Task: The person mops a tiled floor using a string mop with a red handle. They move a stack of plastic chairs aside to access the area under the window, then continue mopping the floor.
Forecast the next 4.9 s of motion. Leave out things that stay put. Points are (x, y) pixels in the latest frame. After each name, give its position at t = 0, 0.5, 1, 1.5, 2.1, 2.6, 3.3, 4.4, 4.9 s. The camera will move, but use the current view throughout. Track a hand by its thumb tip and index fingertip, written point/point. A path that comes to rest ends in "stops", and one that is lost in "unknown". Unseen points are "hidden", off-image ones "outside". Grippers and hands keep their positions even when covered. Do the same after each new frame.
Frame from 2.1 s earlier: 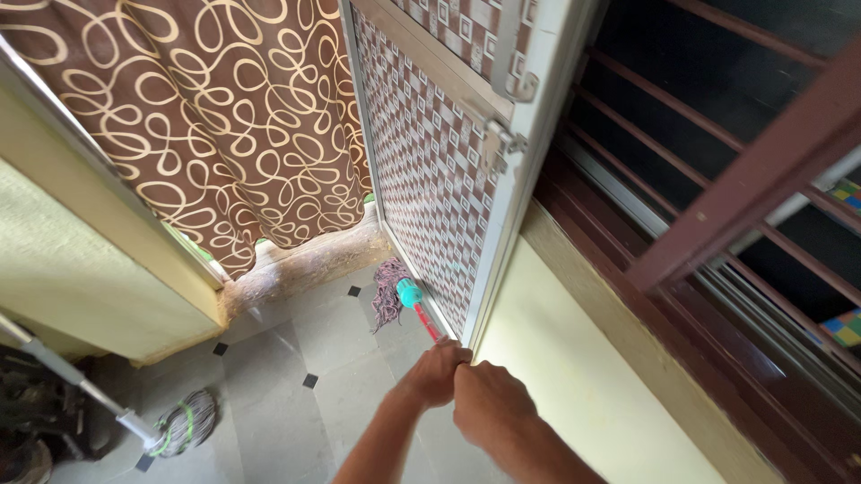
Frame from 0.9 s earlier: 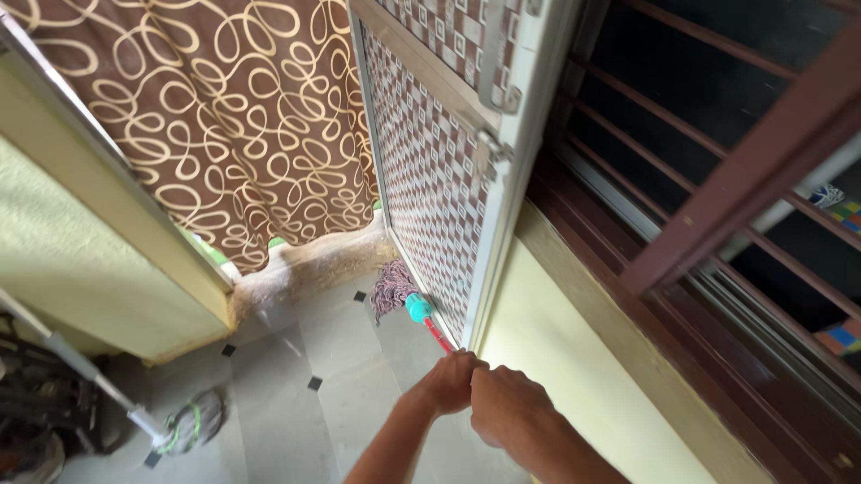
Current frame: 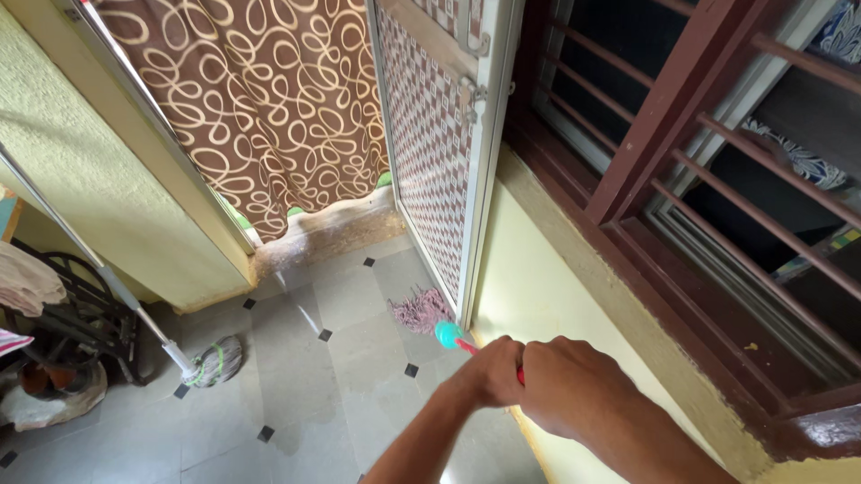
string mop with red handle and teal collar: (448, 335) (414, 259) (375, 178) (364, 150) (370, 160) (383, 219) (397, 306) (314, 331) (326, 371)
left hand: (533, 386)/(519, 379) (466, 310)/(459, 306) (425, 232)/(428, 228) (414, 212)/(415, 209) (426, 231)/(421, 231) (437, 298)/(439, 296) (465, 321)/(475, 309) (331, 325)/(330, 296) (350, 446)/(345, 402)
right hand: (538, 386)/(550, 391) (458, 292)/(461, 292) (421, 232)/(421, 230) (411, 200)/(413, 198) (430, 226)/(431, 228) (446, 299)/(445, 299) (481, 313)/(490, 309) (341, 327)/(341, 323) (361, 422)/(354, 387)

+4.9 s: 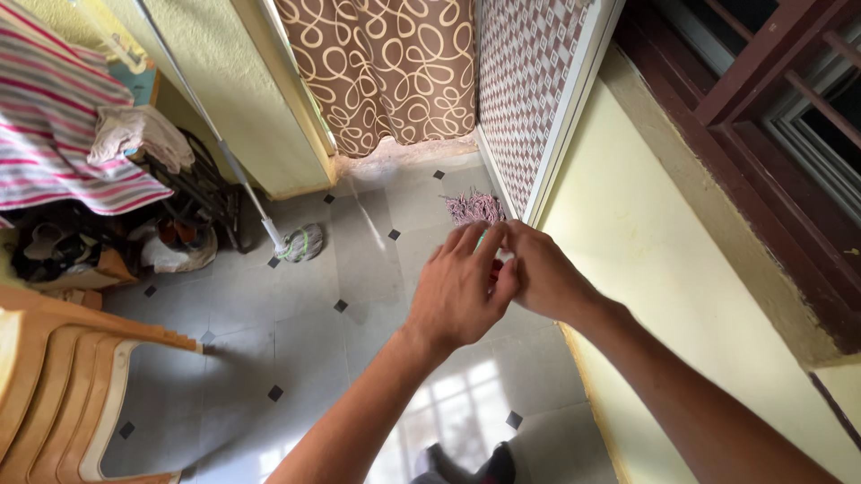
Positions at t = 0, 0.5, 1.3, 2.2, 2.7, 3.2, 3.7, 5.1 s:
string mop with red handle and teal collar: (482, 215) (445, 292) (420, 294) (419, 267) (428, 289) (436, 318) (455, 422) (441, 202)
left hand: (510, 267)/(504, 236) (466, 354)/(451, 340) (396, 430)/(404, 404) (416, 404)/(417, 369) (434, 448)/(416, 352) (361, 453)/(350, 396) outside/(374, 446) (349, 278)/(336, 243)
right hand: (499, 269)/(493, 242) (471, 352)/(461, 295) (409, 355)/(424, 324) (432, 346)/(428, 318) (438, 383)/(439, 378) (524, 458)/(523, 447) outside (500, 270)/(508, 270)

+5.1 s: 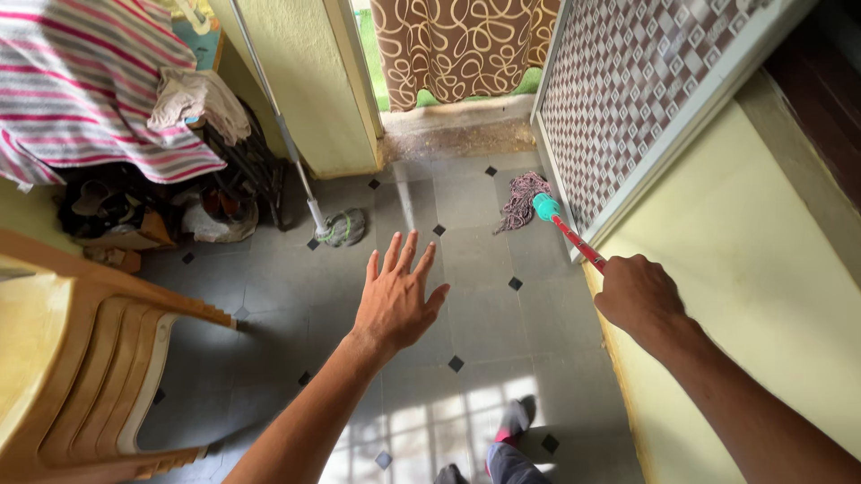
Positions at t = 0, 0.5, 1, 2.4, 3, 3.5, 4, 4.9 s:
string mop with red handle and teal collar: (546, 207) (551, 136) (555, 121) (617, 361) outside outside outside outside
left hand: (445, 288)/(428, 244) (464, 207)/(446, 172) (475, 193)/(453, 159) (552, 422)/(523, 359) outside outside outside outside
right hand: (616, 295)/(621, 294) (591, 196)/(596, 198) (600, 186)/(601, 187) (788, 479)/(776, 466) outside outside outside outside

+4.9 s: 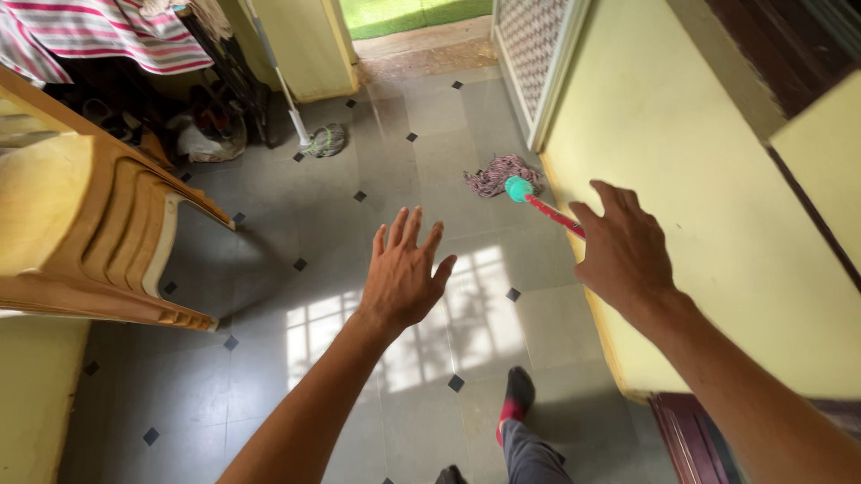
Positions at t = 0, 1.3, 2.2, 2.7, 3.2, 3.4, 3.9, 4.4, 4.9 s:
string mop with red handle and teal collar: (519, 191) (520, 147) (531, 289) (525, 175) (518, 123) (523, 134) (551, 233) (613, 378) outside
left hand: (452, 258)/(438, 224) (454, 218)/(436, 181) (458, 354)/(437, 289) (437, 279)/(413, 224) (431, 224)/(403, 173) (435, 229)/(407, 174) (469, 343)/(441, 275) outside/(496, 415) outside
right hand: (592, 255)/(576, 209) (621, 215)/(578, 157) (643, 378)/(601, 291) (600, 253)/(574, 209) (555, 174)/(534, 140) (584, 210)/(554, 169) (688, 344)/(632, 269) outside/(760, 423) outside

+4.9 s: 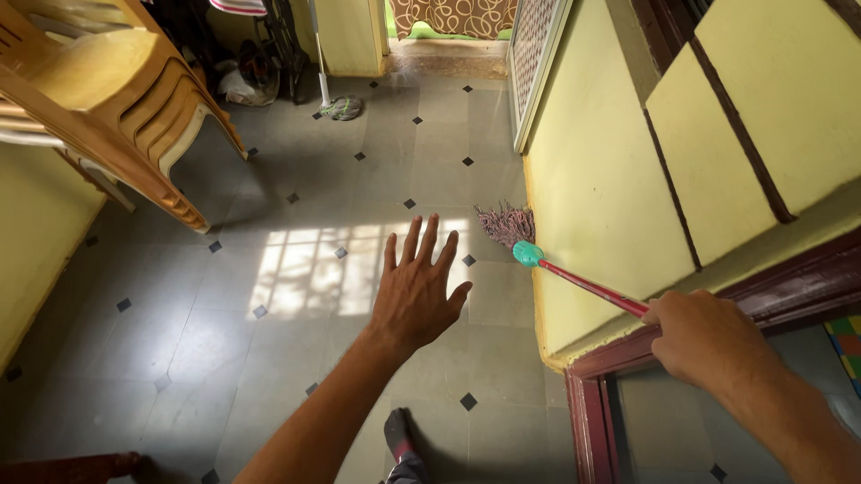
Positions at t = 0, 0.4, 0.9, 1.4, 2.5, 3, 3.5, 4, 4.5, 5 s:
string mop with red handle and teal collar: (529, 254) (543, 275) (520, 195) (500, 135) (479, 104) (431, 157) (429, 152) (463, 88) (476, 76) (447, 104)
left hand: (468, 288)/(451, 234) (476, 314)/(457, 259) (444, 246)/(429, 200) (412, 178)/(400, 137) (391, 127)/(379, 94) (378, 154)/(372, 115) (367, 171)/(362, 131) (383, 117)/(374, 80) (400, 85)/(391, 50) (377, 110)/(370, 75)
right hand: (669, 341)/(652, 326) (639, 338)/(647, 340) (579, 260)/(586, 261) (554, 198)/(560, 201) (529, 181)/(534, 171) (498, 244)/(498, 225) (485, 243)/(488, 231) (518, 155)/(519, 150) (527, 131)/(534, 128) (504, 188)/(510, 184)

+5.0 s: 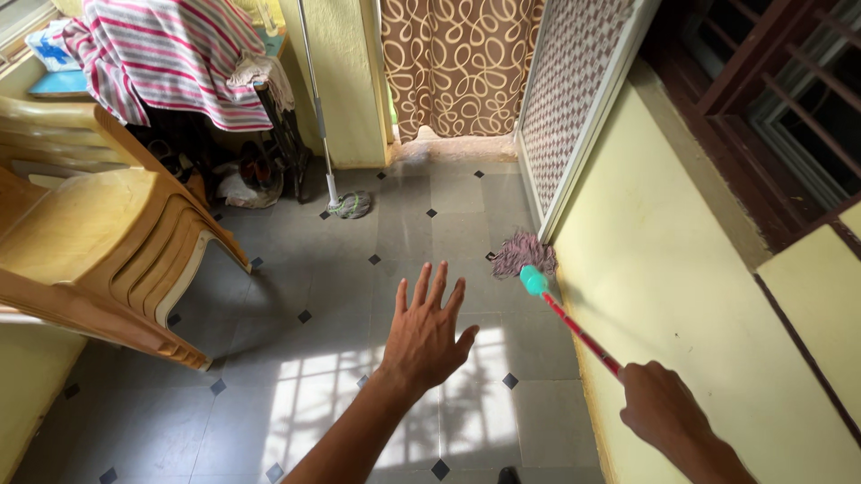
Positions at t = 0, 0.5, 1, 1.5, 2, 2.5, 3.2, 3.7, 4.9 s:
string mop with red handle and teal collar: (535, 282) (502, 359) (504, 302) (515, 219) (522, 210) (488, 285) (460, 292) (463, 223) (397, 371)
left hand: (475, 329)/(459, 279) (481, 383)/(470, 326) (464, 354)/(449, 304) (456, 287)/(437, 243) (470, 281)/(449, 241) (467, 319)/(450, 269) (418, 349)/(404, 298) (389, 296)/(369, 253) (359, 397)/(345, 340)
right hand: (636, 406)/(641, 399) outside/(655, 478) (602, 415)/(610, 407) (582, 317)/(590, 310) (589, 305)/(595, 294) (610, 415)/(596, 388) (526, 348)/(533, 345) (502, 274)/(507, 269) outside

